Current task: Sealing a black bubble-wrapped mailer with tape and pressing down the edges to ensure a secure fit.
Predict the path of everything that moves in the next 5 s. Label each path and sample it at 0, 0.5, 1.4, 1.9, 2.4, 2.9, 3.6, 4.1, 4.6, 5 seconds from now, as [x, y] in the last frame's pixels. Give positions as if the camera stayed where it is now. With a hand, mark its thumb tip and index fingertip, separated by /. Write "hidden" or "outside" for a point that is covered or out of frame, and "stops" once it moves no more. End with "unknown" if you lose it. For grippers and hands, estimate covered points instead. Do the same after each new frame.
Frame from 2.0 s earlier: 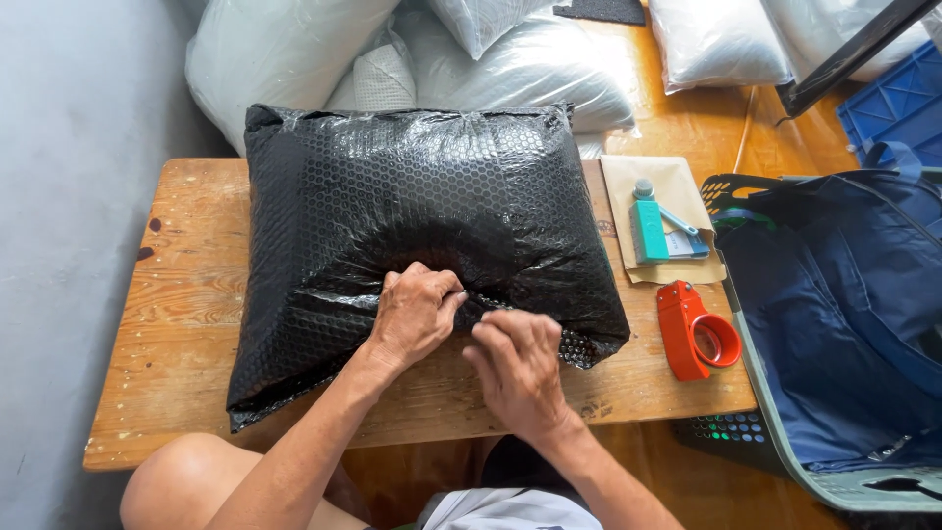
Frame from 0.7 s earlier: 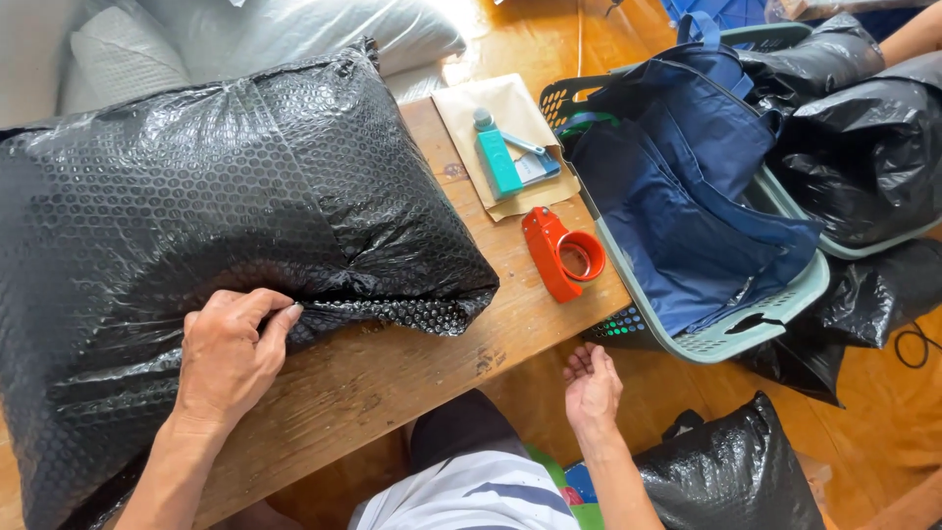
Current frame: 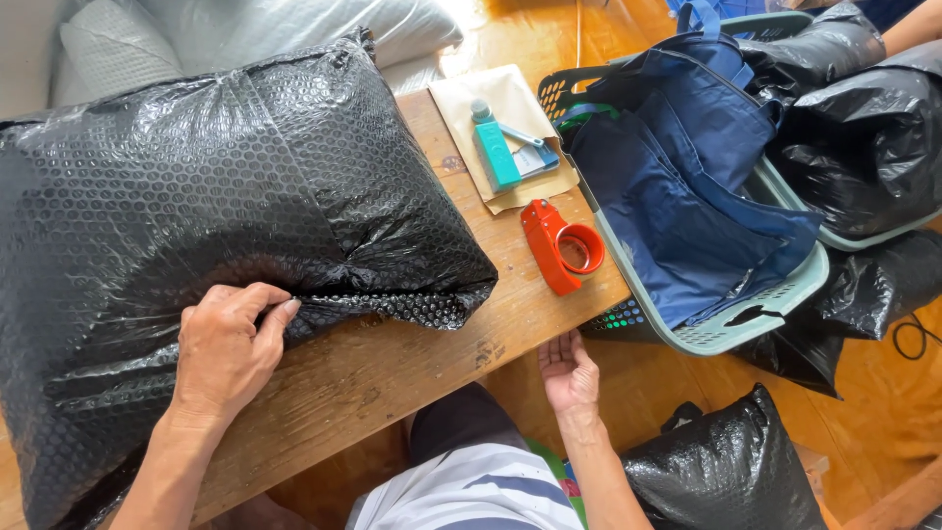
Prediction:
black bubble-wrap mailer: [206, 246] [201, 252] [216, 261] [204, 259] [207, 258] [197, 264] [207, 257] [214, 255] [221, 251] [222, 252]
small piece of clear tape: hidden hidden [242, 499] [12, 496] [63, 446] [16, 466] [59, 444] [83, 402] [121, 366] [122, 355]
left hand: [291, 307]/[289, 309] [292, 305]/[289, 306] [301, 315]/[303, 318] [293, 306]/[284, 288] [288, 310]/[273, 293] [305, 342]/[266, 302] [298, 327]/[275, 307] [291, 317]/[269, 284] [290, 305]/[254, 281] [274, 289]/[245, 286]
right hand: [573, 339]/[575, 330] [571, 329]/[573, 324] [405, 405]/[417, 359] [311, 319]/[301, 264] [300, 312]/[296, 260] [291, 316]/[292, 278] [290, 319]/[305, 317] [289, 302]/[308, 297] [292, 290]/[317, 285] [294, 275]/[326, 259]

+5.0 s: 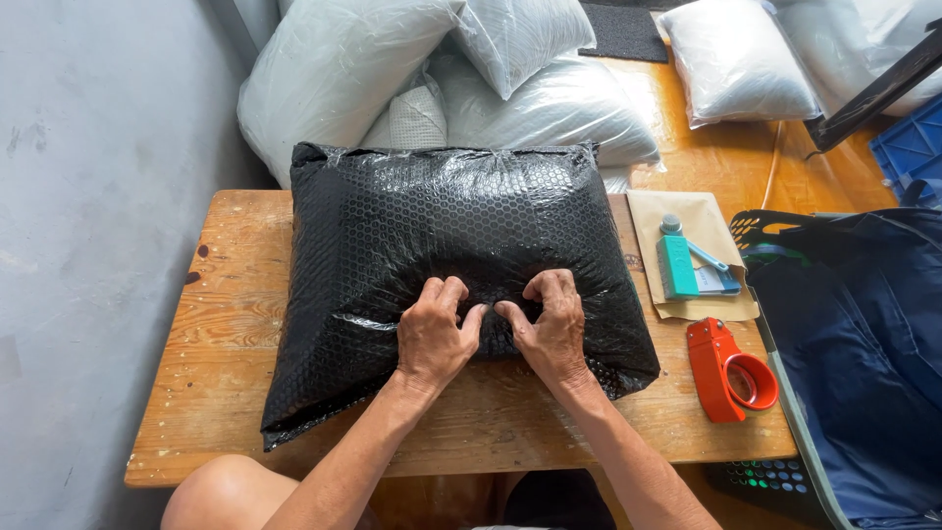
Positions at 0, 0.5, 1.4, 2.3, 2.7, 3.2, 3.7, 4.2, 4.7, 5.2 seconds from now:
black bubble-wrap mailer: [455, 269] [456, 270] [456, 270] [455, 268] [449, 271] [454, 270] [434, 279] stops
small piece of clear tape: [492, 309] [493, 302] [492, 330] stops
left hand: [482, 309]/[465, 300] [488, 306]/[466, 299] [480, 319]/[469, 296] [482, 322]/[471, 298] [475, 303]/[469, 300] [334, 264]/[246, 267] [305, 272]/[248, 245] [549, 366]/[556, 375] [567, 361]/[557, 359] [604, 364]/[606, 359]
right hand: [498, 305]/[529, 301] [501, 292]/[528, 293] [490, 321]/[523, 292] [504, 297]/[521, 293] [583, 332]/[586, 308] [641, 330]/[635, 303] [641, 395]/[637, 354] [613, 402]/[596, 391] [610, 374]/[616, 375] [619, 365]/[607, 375]

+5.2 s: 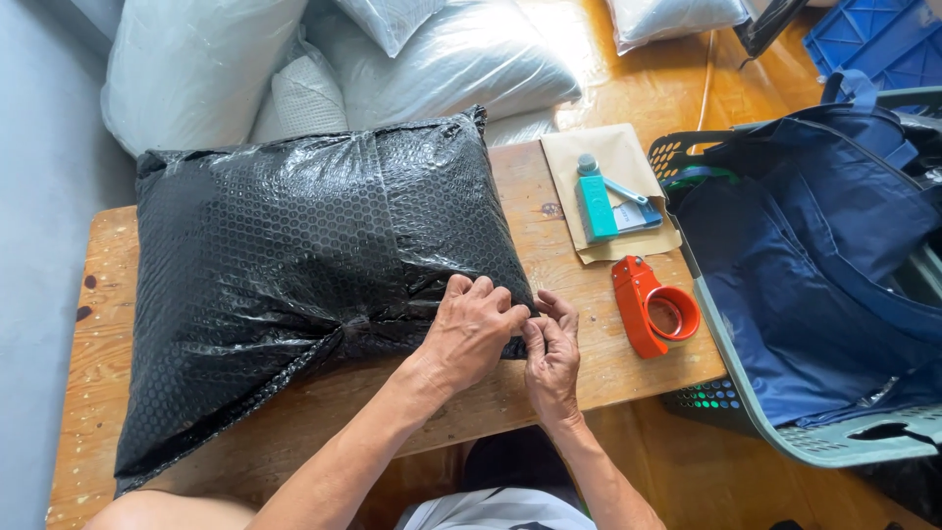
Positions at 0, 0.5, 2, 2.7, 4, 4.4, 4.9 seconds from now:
black bubble-wrap mailer: [324, 271] [321, 260] [338, 257] [326, 255] [315, 268] [316, 265] [323, 264]
small piece of clear tape: hidden hidden hidden [694, 417] [522, 319] stops
left hand: [514, 325]/[513, 320] [515, 314]/[505, 319] [523, 323]/[515, 326] [520, 317]/[520, 311] [511, 318]/[516, 304] [514, 336]/[518, 301] [511, 331]/[521, 296]
right hand: [528, 324]/[520, 335] [603, 374]/[595, 370] [697, 384]/[705, 383] [707, 427]/[744, 419] [523, 331]/[573, 282] [525, 327]/[574, 289] [513, 339]/[521, 332]

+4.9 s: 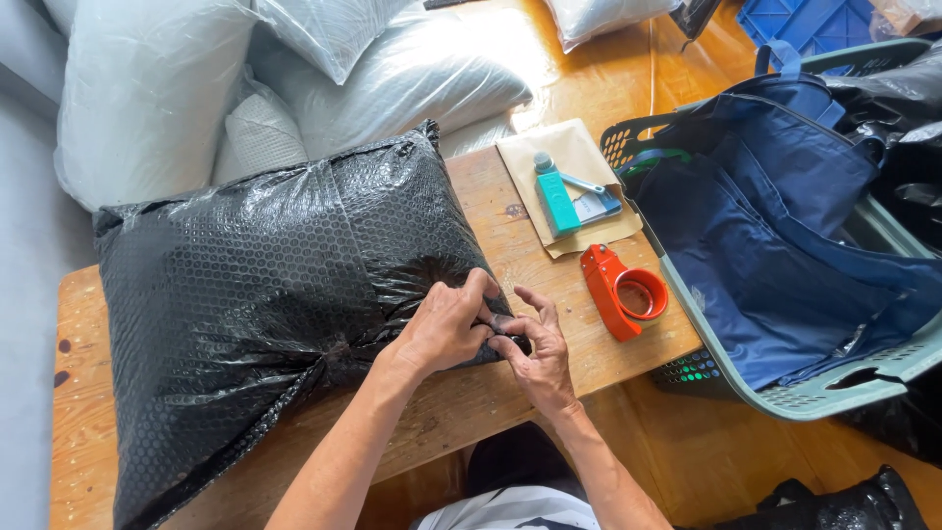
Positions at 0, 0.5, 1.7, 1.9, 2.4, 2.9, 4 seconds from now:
small piece of clear tape: [500, 322] [499, 320] [497, 310] stops
left hand: [486, 332]/[490, 297] [475, 334]/[485, 297] [484, 323]/[482, 274] [482, 320]/[485, 277] [488, 303]/[469, 272] [485, 290]/[464, 261] [493, 297]/[460, 264]
right hand: [489, 340]/[495, 331] [497, 332]/[502, 332] [498, 318]/[501, 324] [495, 314]/[510, 314] [494, 296]/[502, 303] [500, 291]/[500, 300] [503, 297]/[506, 302]

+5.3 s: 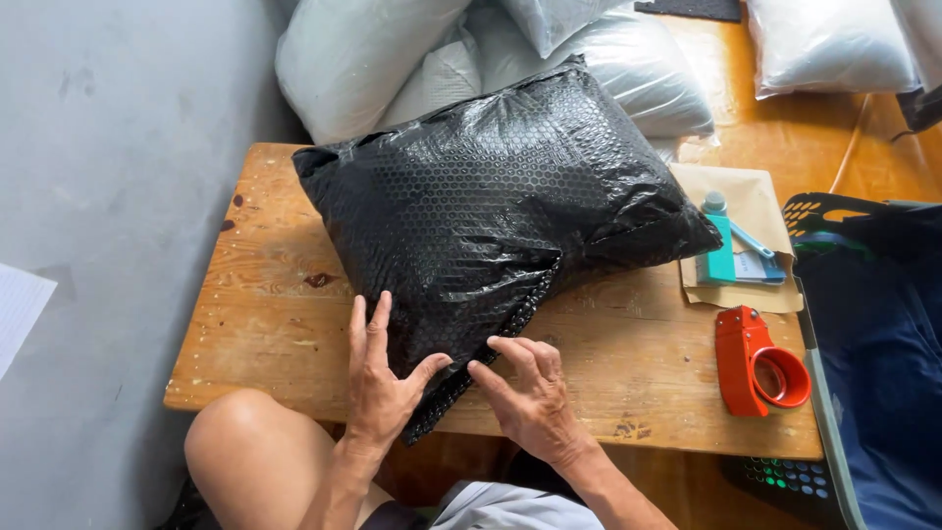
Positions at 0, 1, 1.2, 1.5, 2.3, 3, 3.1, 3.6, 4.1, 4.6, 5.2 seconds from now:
black bubble-wrap mailer: [493, 218] [474, 225] [474, 226] [477, 223] [479, 221] [481, 219] [483, 219] stops
left hand: [447, 360]/[385, 294] [422, 414]/[362, 343] [418, 408]/[384, 361] [419, 393]/[406, 358] [393, 416]/[385, 391] [410, 395]/[396, 389] [420, 390]/[397, 386] [422, 371]/[390, 351] [431, 369]/[372, 345] [427, 354]/[397, 333] [424, 389]/[379, 361]
right hand: [483, 377]/[472, 365] [444, 420]/[439, 422] [458, 422]/[436, 414] [468, 416]/[442, 420] [443, 408]/[433, 399] [466, 409]/[454, 415] [474, 412]/[455, 418] [474, 417]/[461, 422] [475, 416]/[461, 425] [464, 415]/[460, 423] [465, 413]/[456, 418]

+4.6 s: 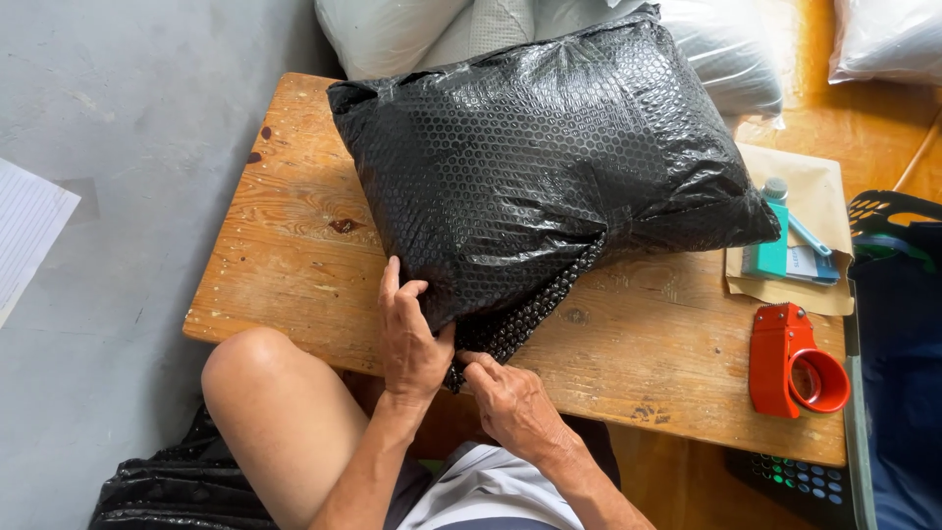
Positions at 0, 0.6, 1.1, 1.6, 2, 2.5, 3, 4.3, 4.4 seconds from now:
left hand: [450, 312]/[422, 288] [444, 347]/[401, 314] [447, 317]/[396, 284] [450, 320]/[393, 289] [450, 318]/[392, 289] [440, 346]/[389, 315] [445, 334]/[394, 310] [441, 339]/[413, 334] [441, 336]/[407, 331]
right hand: [482, 378]/[478, 386] [484, 375]/[475, 379] [489, 373]/[468, 370] [480, 364]/[457, 350] [473, 379]/[452, 374] [478, 378]/[455, 368] [486, 377]/[456, 365] [489, 370]/[464, 341] [488, 365]/[470, 359]

